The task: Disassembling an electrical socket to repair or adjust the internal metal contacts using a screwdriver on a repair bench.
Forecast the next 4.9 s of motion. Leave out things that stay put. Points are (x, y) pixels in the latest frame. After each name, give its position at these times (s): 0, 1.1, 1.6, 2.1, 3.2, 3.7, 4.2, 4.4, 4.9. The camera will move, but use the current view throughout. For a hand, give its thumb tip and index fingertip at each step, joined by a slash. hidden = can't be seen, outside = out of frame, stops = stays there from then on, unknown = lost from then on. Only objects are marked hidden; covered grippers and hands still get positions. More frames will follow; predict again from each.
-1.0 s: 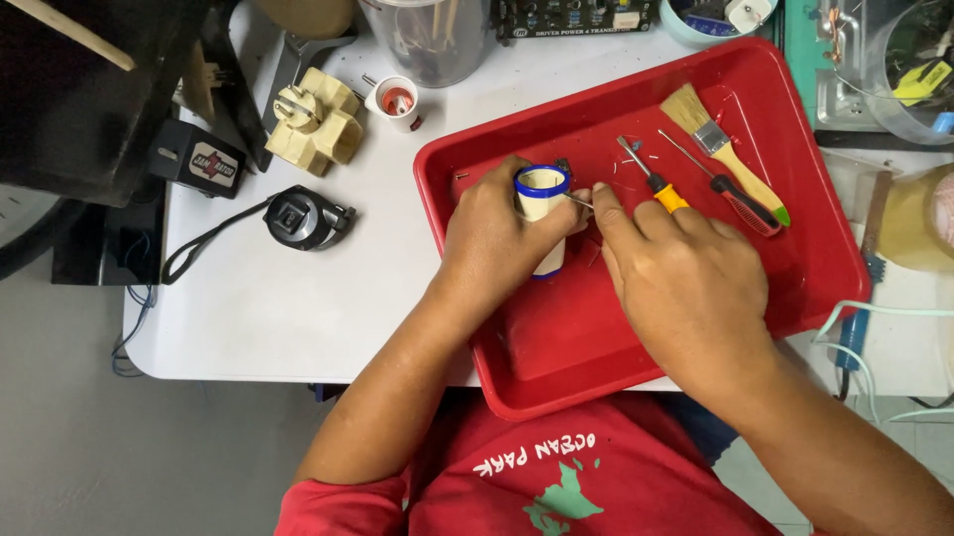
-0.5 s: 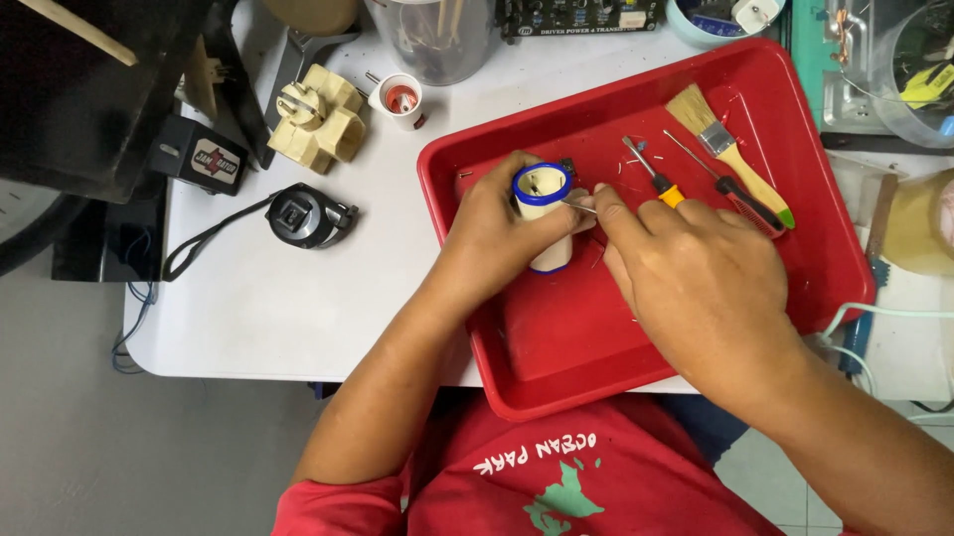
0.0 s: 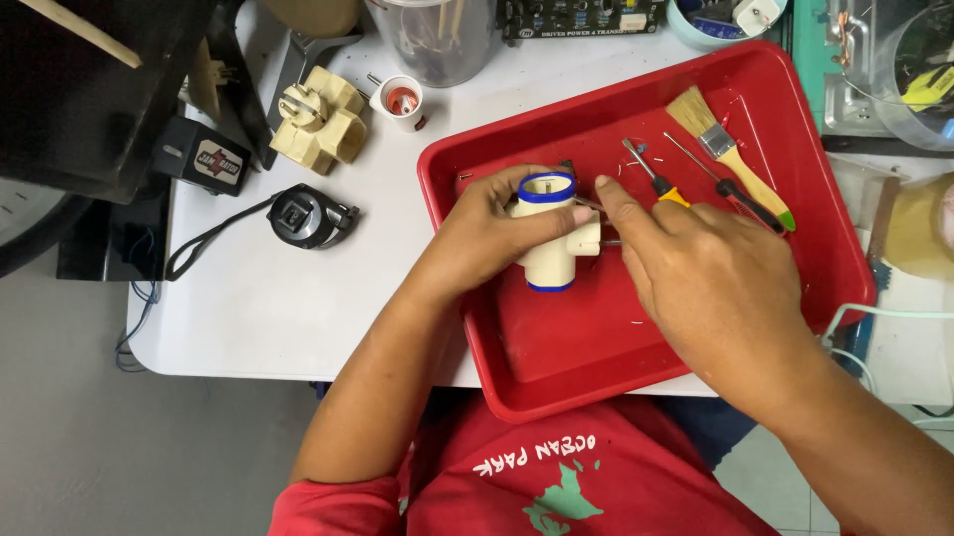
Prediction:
left hand: (586, 214)/(576, 187) (591, 226)/(561, 205) (593, 224)/(565, 206) (591, 223)/(565, 197) (595, 222)/(552, 188) (590, 201)/(557, 202) stops
right hand: (629, 226)/(607, 184) (626, 237)/(611, 200) (634, 229)/(614, 196) (627, 238)/(617, 199) (651, 228)/(613, 190) (624, 237)/(603, 194) (620, 236)/(614, 195) stops

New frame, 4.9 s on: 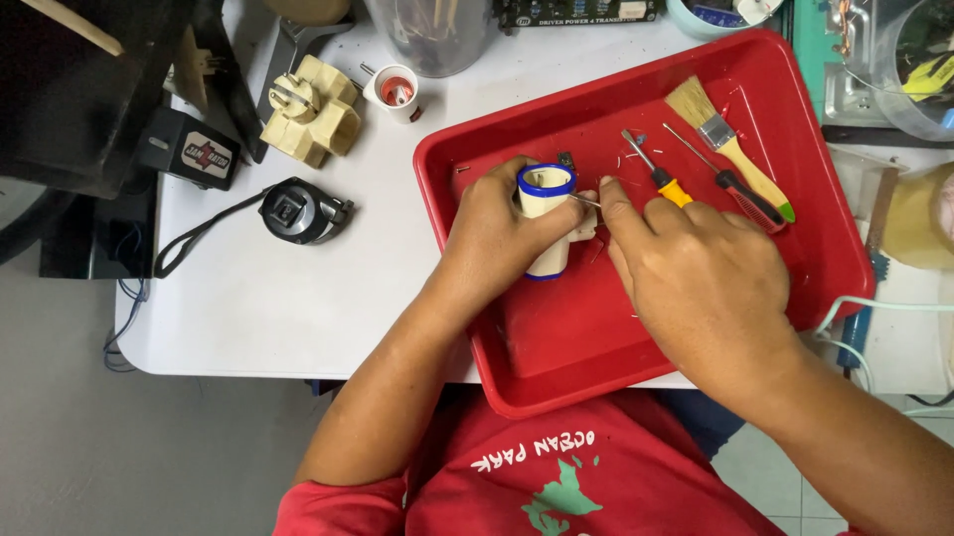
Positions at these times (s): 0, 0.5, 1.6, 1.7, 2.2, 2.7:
long screwdriver with red-tipped handle: (592, 203) (589, 202) (586, 198) (589, 198) (616, 197) (632, 193)
left hand: (582, 205)/(563, 196) (578, 209)/(558, 199) (585, 207)/(555, 199) (587, 207)/(555, 200) (602, 217)/(565, 176) (595, 211)/(565, 179)
right hand: (616, 231)/(612, 187) (647, 222)/(611, 186) (642, 226)/(613, 187) (646, 226)/(615, 184) (660, 232)/(625, 180) (679, 243)/(646, 185)

